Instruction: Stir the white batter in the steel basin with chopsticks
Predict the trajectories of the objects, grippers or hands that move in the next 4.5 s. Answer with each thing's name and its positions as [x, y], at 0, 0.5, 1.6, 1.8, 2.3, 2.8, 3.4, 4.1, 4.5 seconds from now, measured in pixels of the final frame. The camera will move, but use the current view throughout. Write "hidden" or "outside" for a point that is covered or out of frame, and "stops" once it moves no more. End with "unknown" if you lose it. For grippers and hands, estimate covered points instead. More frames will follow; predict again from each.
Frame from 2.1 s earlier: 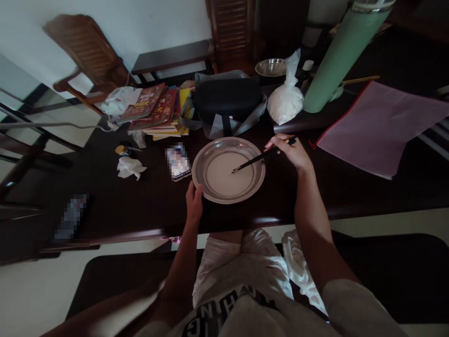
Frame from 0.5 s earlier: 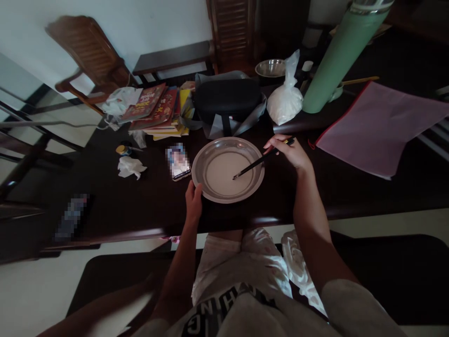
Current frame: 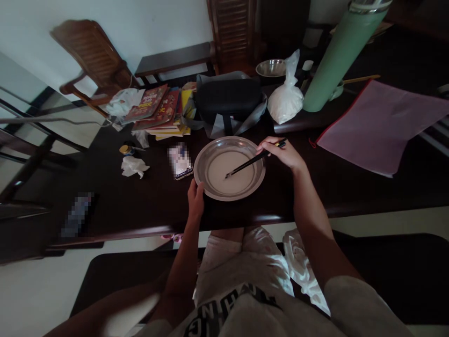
pair of black chopsticks: [256, 158] [259, 153] [257, 159] [264, 154] [263, 157] [258, 160] [261, 151] [256, 159] [257, 159]

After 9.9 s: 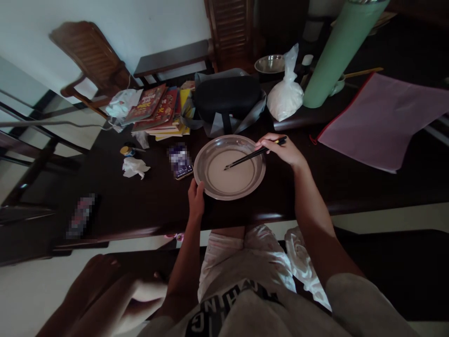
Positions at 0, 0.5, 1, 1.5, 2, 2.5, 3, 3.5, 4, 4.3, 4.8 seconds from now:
pair of black chopsticks: [255, 154] [259, 149] [263, 150] [264, 151] [264, 153] [265, 154] [263, 155] [262, 156] [260, 158] [263, 153] [263, 155]

